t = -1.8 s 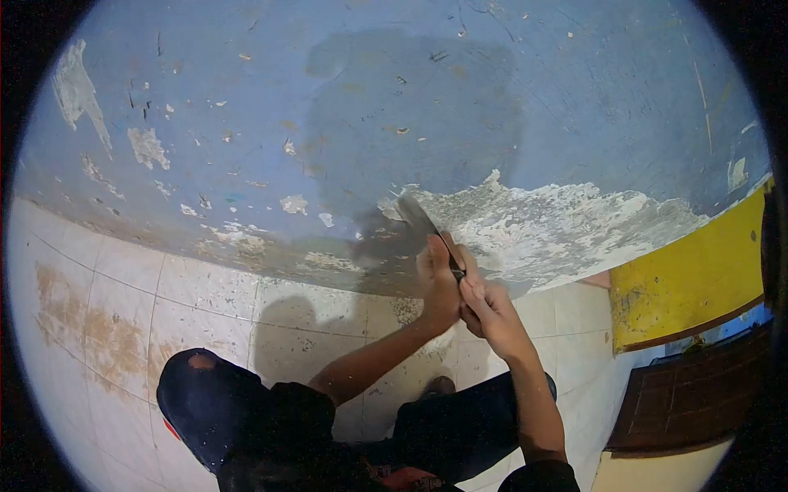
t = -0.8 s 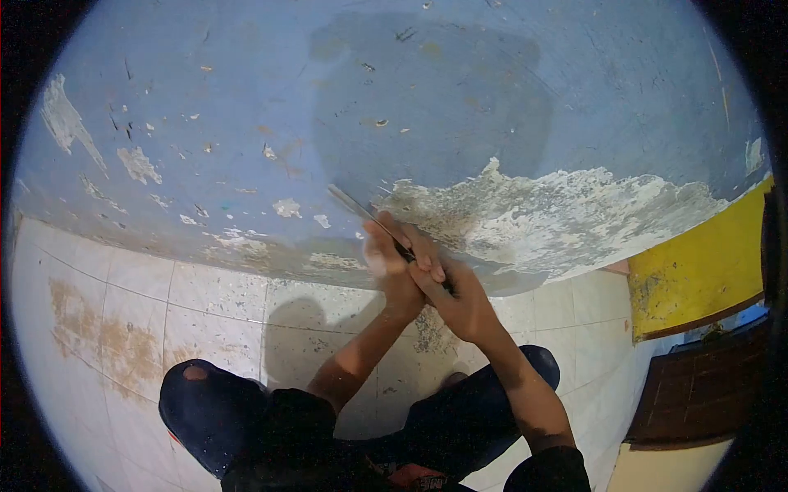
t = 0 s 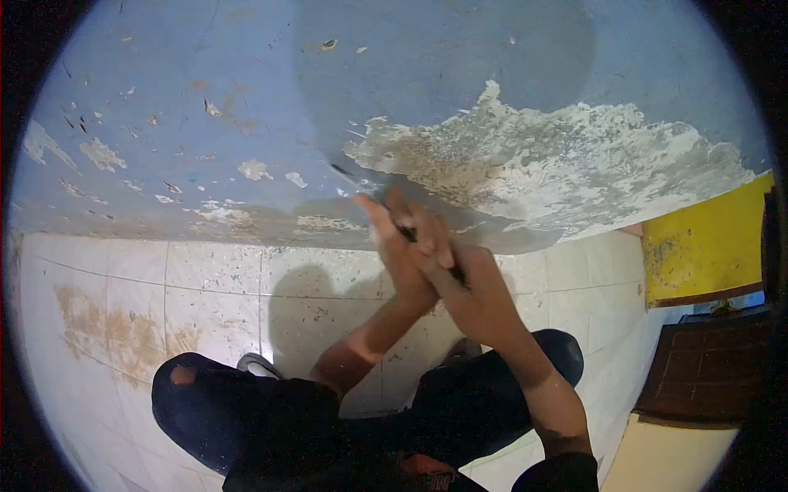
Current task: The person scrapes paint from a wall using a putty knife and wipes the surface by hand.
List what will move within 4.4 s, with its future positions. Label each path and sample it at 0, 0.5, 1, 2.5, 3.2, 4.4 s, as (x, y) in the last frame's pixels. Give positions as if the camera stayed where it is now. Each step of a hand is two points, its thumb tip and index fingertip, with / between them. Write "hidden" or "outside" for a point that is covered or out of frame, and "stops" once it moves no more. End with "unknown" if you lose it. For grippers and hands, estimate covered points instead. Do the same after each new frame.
metal putty knife with black handle: (392, 219) (453, 212) (364, 210) (426, 215) (452, 199) (600, 323)
left hand: (360, 208)/(412, 220) (425, 206)/(475, 228) (323, 200)/(383, 209) (402, 203)/(449, 232) (426, 187)/(465, 235) (579, 359)/(587, 325)
right hand: (433, 254)/(441, 264) (482, 262)/(490, 282) (402, 248)/(417, 250) (459, 268)/(460, 288) (475, 259)/(467, 301) (607, 316)/(607, 316)

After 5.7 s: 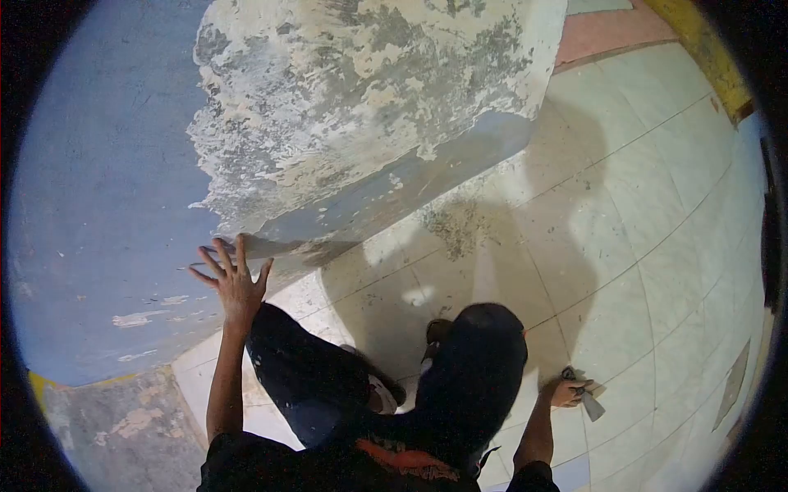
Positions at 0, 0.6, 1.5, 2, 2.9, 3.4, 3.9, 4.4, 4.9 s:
metal putty knife with black handle: (586, 399) (591, 388) (493, 295) (307, 272) (276, 273) (273, 277) (278, 251) (269, 251) (277, 256)
left hand: (279, 262)/(252, 230) (288, 269)/(267, 237) unknown
right hand: (581, 379)/(589, 384) (577, 374)/(594, 376) (470, 314)/(461, 298) (326, 288)/(327, 308) (294, 291)/(311, 272) (278, 314)/(302, 281) (297, 309)/(311, 268) (290, 285)/(296, 271) (297, 290)/(306, 268)

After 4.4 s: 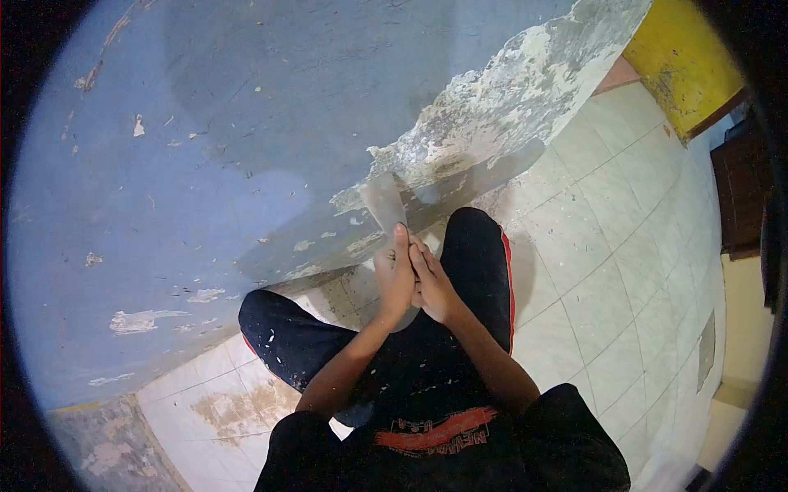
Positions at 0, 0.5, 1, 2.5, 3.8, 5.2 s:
metal putty knife with black handle: (393, 221) (399, 227) (391, 241) (370, 228) (376, 248) (356, 227)
left hand: (402, 233)/(423, 257) (406, 232)/(426, 258) (395, 247)/(417, 266) (369, 237)/(390, 257) (379, 247)/(397, 271) (366, 231)/(387, 257)
right hand: (416, 254)/(403, 248) (416, 261)/(409, 246) (403, 291)/(407, 250) (384, 270)/(390, 238) (388, 267)/(381, 259) (380, 256)/(374, 243)

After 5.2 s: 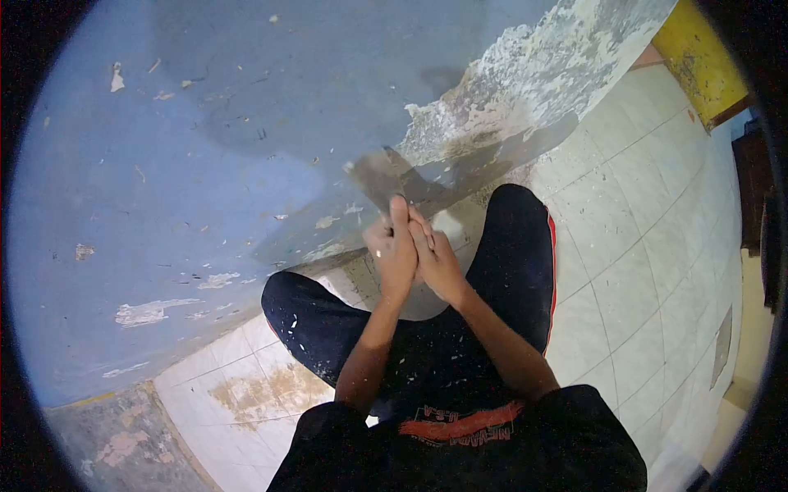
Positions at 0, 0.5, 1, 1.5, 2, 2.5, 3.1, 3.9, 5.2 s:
metal putty knife with black handle: (388, 200) (389, 213) (400, 213) (352, 194) (510, 237) (590, 344) (589, 354) (599, 350) (391, 217)
left hand: (401, 204)/(424, 234) (398, 215)/(423, 247) (412, 221)/(434, 246) (366, 201)/(400, 225) (338, 266)/(347, 263) (345, 323)/(341, 294) (498, 298)/(493, 278) (555, 272)/(557, 267) (374, 208)/(396, 231)
right hand: (415, 232)/(406, 218) (409, 247)/(401, 230) (428, 243)/(417, 243) (387, 236)/(380, 218) (520, 246)/(523, 237) (583, 352)/(584, 359) (581, 356)/(582, 363) (586, 364)/(587, 367) (377, 263)/(377, 266)

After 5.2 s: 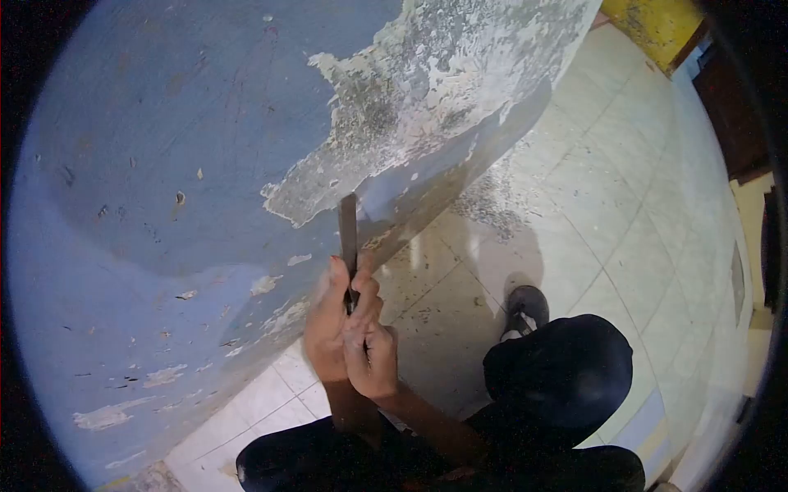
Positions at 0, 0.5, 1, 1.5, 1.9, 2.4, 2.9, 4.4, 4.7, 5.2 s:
metal putty knife with black handle: (350, 261) (349, 248) (387, 232) (437, 213) (386, 247) (379, 259) (370, 253) (416, 176) (383, 250) (360, 261)
left hand: (319, 255)/(360, 280) (320, 245)/(357, 276) (369, 221)/(406, 254) (440, 203)/(462, 216) (371, 237)/(408, 231) (370, 248)/(402, 246) (356, 238)/(391, 240) (426, 168)/(433, 204) (389, 235)/(405, 256) (369, 239)/(382, 269)
right hand: (346, 325)/(348, 329) (356, 322)/(354, 325) (400, 288)/(401, 301) (429, 257)/(422, 254) (416, 283)/(406, 267) (406, 291)/(393, 275) (398, 296)/(395, 280) (433, 251)/(412, 256) (416, 282)/(410, 293) (380, 302)/(388, 318)

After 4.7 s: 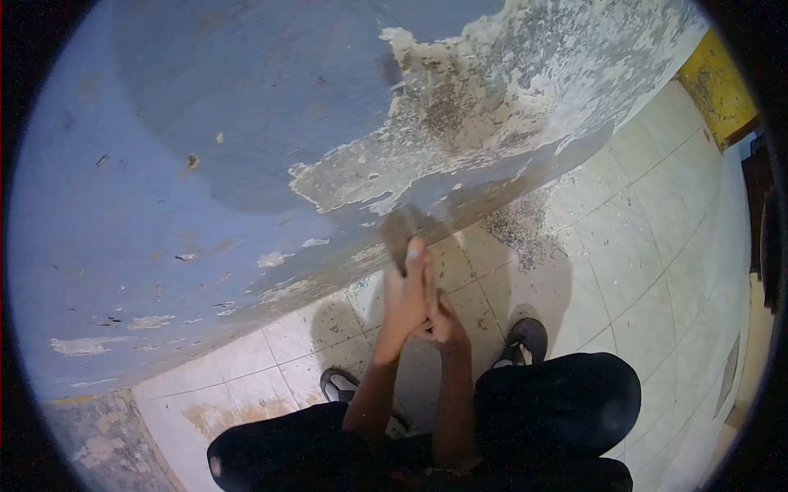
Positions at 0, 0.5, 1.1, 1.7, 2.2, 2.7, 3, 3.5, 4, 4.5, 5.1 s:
metal putty knife with black handle: (405, 252) (378, 257) (416, 239) (448, 204) (381, 263) (464, 200) (396, 258) (475, 195) (400, 259) (440, 207) (407, 252)
left hand: (416, 240)/(426, 265) (394, 240)/(400, 273) (438, 221)/(439, 255) (467, 196)/(466, 240) (397, 247)/(406, 277) (483, 199)/(481, 233) (409, 243)/(416, 269) (493, 196)/(486, 233) (411, 242)/(419, 266) (457, 198)/(453, 232) (419, 234)/(425, 259)
right hand: (430, 293)/(419, 301) (387, 303)/(390, 322) (449, 282)/(430, 302) (453, 276)/(425, 280) (397, 307)/(397, 325) (470, 274)/(453, 279) (415, 300)/(412, 309) (480, 271)/(454, 280) (420, 292)/(416, 311) (445, 272)/(430, 285) (420, 291)/(417, 298)

